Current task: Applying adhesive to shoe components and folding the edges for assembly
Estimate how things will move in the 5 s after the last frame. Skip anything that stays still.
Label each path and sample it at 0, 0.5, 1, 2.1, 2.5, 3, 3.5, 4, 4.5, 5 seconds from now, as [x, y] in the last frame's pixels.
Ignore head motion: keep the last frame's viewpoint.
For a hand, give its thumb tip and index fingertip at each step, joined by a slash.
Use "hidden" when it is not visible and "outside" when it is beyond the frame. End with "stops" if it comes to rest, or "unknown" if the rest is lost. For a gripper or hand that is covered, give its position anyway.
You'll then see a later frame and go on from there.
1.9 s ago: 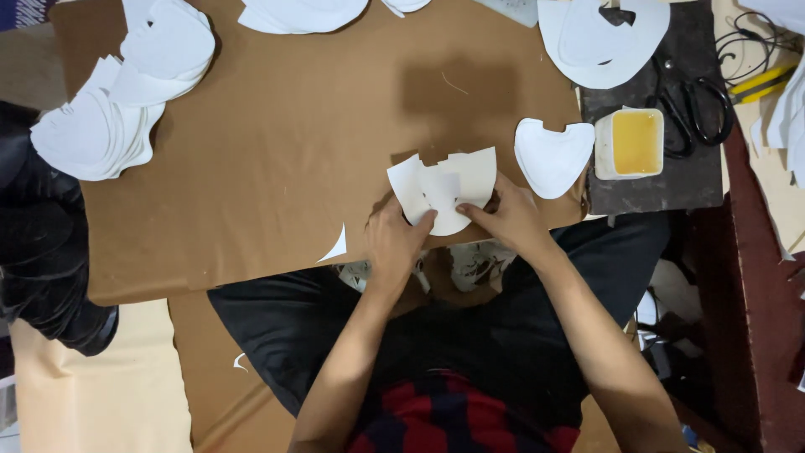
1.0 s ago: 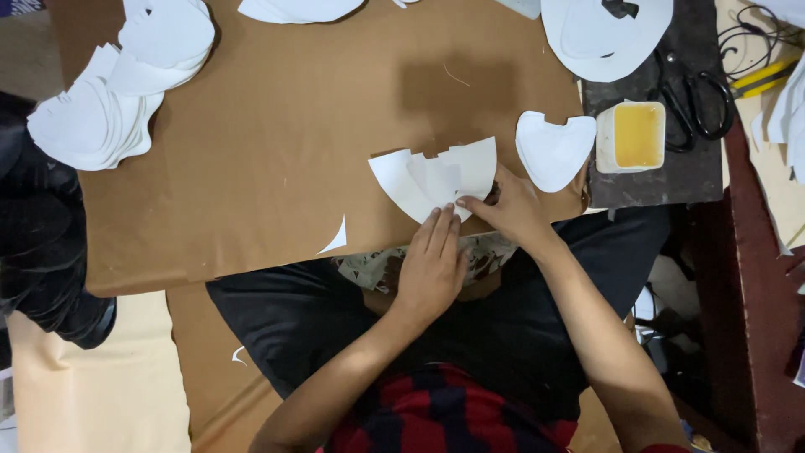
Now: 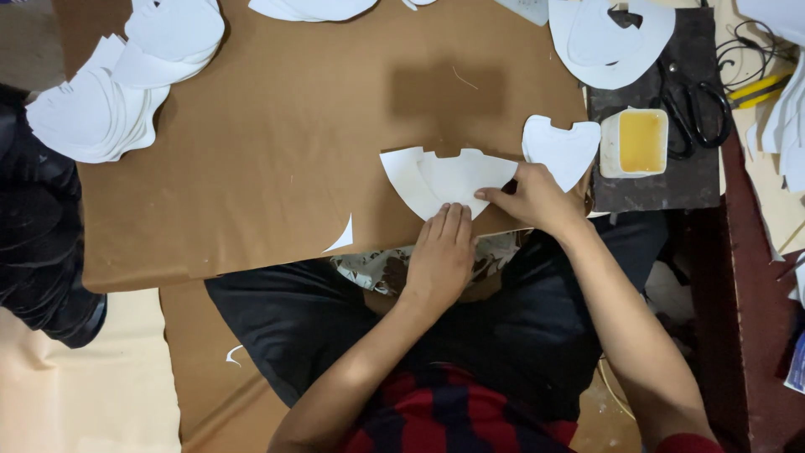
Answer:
left hand: [478, 238]/[466, 208] [473, 227]/[466, 201] [479, 224]/[468, 204] [492, 211]/[478, 191] [504, 221]/[480, 194] [500, 222]/[480, 192] [496, 220]/[478, 191] [494, 220]/[479, 189] [479, 212]/[475, 186] [447, 192]/[468, 176]
right hand: [485, 198]/[487, 182] [482, 196]/[484, 168] [490, 176]/[495, 164] [476, 156]/[478, 145] [474, 159]/[480, 139] [459, 157]/[481, 136] [468, 154]/[487, 145] [467, 154]/[486, 151] [476, 159]/[498, 160] [492, 180]/[477, 155]

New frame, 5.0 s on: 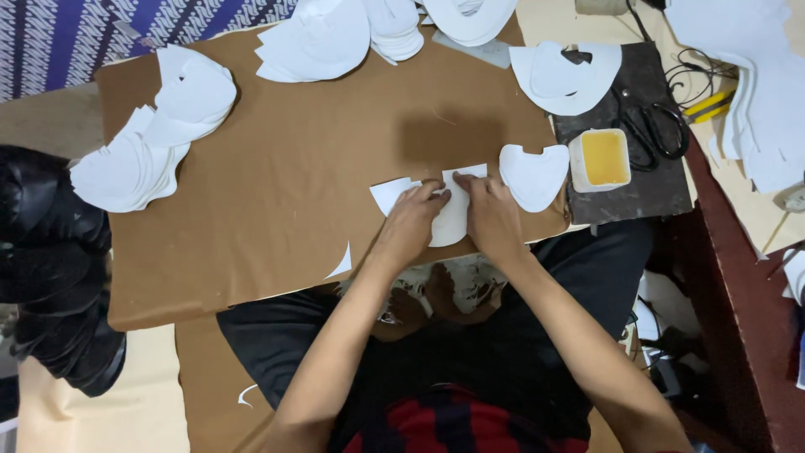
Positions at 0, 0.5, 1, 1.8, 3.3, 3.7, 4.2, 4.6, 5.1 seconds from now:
white layered shoe toe piece with notch: [435, 208] [435, 207] [435, 210] [435, 206] [428, 206] [418, 205] stops
left hand: [433, 212]/[451, 196] [436, 211]/[450, 195] [437, 217]/[450, 198] [437, 218]/[449, 193] [419, 208]/[399, 170] [431, 227]/[433, 205] [430, 227]/[430, 213] [426, 231]/[427, 221] [427, 231]/[431, 207]
right hand: [473, 198]/[457, 177] [465, 246]/[460, 211] [459, 257]/[442, 234] [481, 224]/[466, 197] [441, 193]/[456, 178] [438, 192]/[450, 186] [434, 181]/[439, 181] [430, 180]/[441, 191] [437, 186]/[451, 198]

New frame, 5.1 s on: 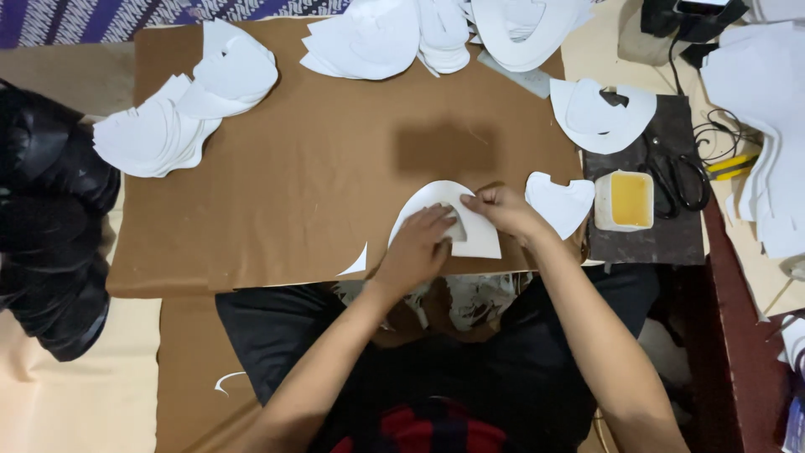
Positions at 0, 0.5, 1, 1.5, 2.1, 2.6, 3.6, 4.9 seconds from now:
left hand: [450, 243]/[458, 220] [435, 220]/[444, 200] [437, 223]/[454, 203] [443, 211]/[442, 191] [437, 220]/[449, 197] [455, 228]/[462, 213] [444, 229]/[467, 223] [452, 229]/[462, 206]
right hand: [464, 200]/[476, 215] [463, 205]/[473, 222] [462, 204]/[477, 220] [478, 198]/[480, 193] [473, 213]/[475, 205] [481, 214]/[485, 209] [487, 229]/[489, 223] [465, 269]/[455, 241]

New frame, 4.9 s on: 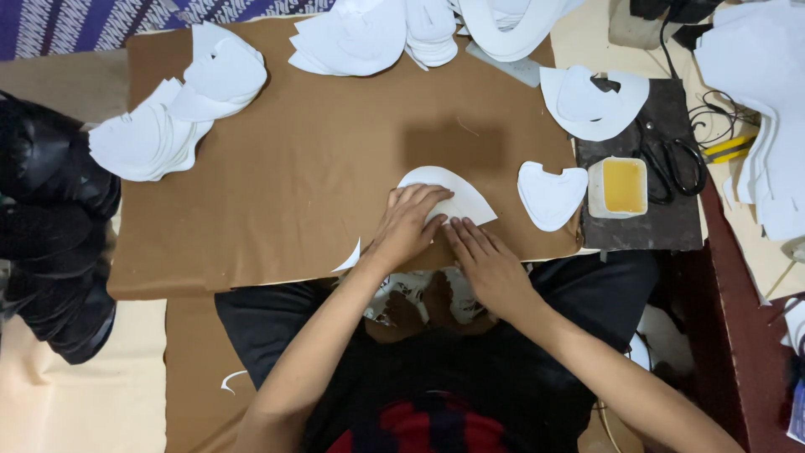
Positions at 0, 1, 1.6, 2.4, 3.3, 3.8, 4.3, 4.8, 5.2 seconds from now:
white layered shoe toe piece with notch: [443, 199] [437, 199] [440, 200] [440, 203] [454, 233] [460, 253] [456, 255] [455, 198] [460, 195]
left hand: [443, 220]/[452, 196] [419, 201]/[436, 189] [420, 208]/[432, 184] [425, 231]/[380, 186] [432, 254]/[425, 254] [457, 249]/[450, 243] [449, 239]/[441, 242] [421, 211]/[405, 195] [449, 226]/[415, 194]
right hand: [455, 259]/[444, 231] [467, 212]/[443, 174] [481, 249]/[467, 206] [451, 234]/[484, 198] [472, 256]/[477, 232] [465, 239]/[467, 238] [446, 234]/[458, 241] [467, 190]/[491, 186] [478, 213]/[506, 185]

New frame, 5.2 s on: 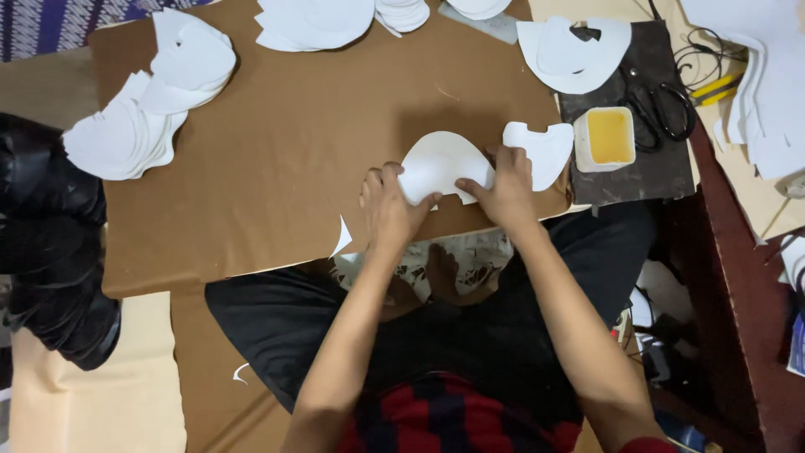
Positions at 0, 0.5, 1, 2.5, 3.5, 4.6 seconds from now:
white layered shoe toe piece with notch: [444, 166] [443, 164] [438, 190] [393, 150] outside outside
stack of white U-shaped cutouts: [479, 6] [479, 6] [479, 6] [479, 6] [479, 6] outside
left hand: [437, 199]/[399, 169] [434, 198]/[391, 174] [416, 218]/[411, 213] [402, 150]/[390, 149] [414, 197]/[424, 185] [418, 200]/[420, 197]
right hand: [465, 183]/[491, 152] [458, 190]/[494, 150] [460, 191]/[466, 176] [429, 167]/[444, 165] [452, 171]/[461, 175] outside

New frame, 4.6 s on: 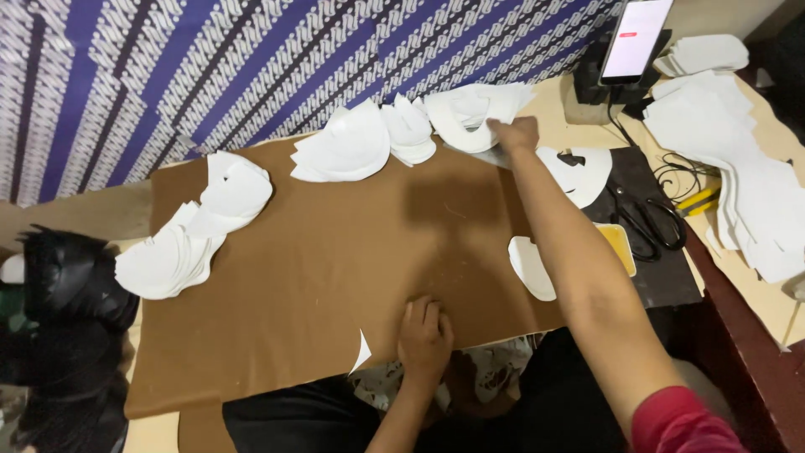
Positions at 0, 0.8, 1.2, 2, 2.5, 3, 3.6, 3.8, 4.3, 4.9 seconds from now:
stack of white U-shaped cutouts: [473, 118] [459, 193] [444, 310] [459, 320] stops
single white U-shaped cutout: hidden hidden hidden hidden [453, 311] [456, 313] [473, 376] [508, 386] [512, 416] [512, 404]
left hand: [436, 312]/[438, 309] [418, 284]/[428, 273] [426, 303]/[418, 302] [430, 299]/[392, 298] [422, 291]/[419, 273] [424, 296]/[415, 292] [451, 350]/[449, 345] [474, 368]/[477, 353] [486, 383]/[487, 365] [490, 382]/[489, 364]
right hand: [487, 119]/[506, 124] [487, 198]/[490, 176] [465, 298]/[478, 285] [581, 267]/[604, 254] [605, 295]/[618, 274] [611, 301]/[631, 281] [629, 329]/[630, 328] [574, 417]/[556, 372] [555, 437]/[507, 377] [539, 435]/[517, 361]

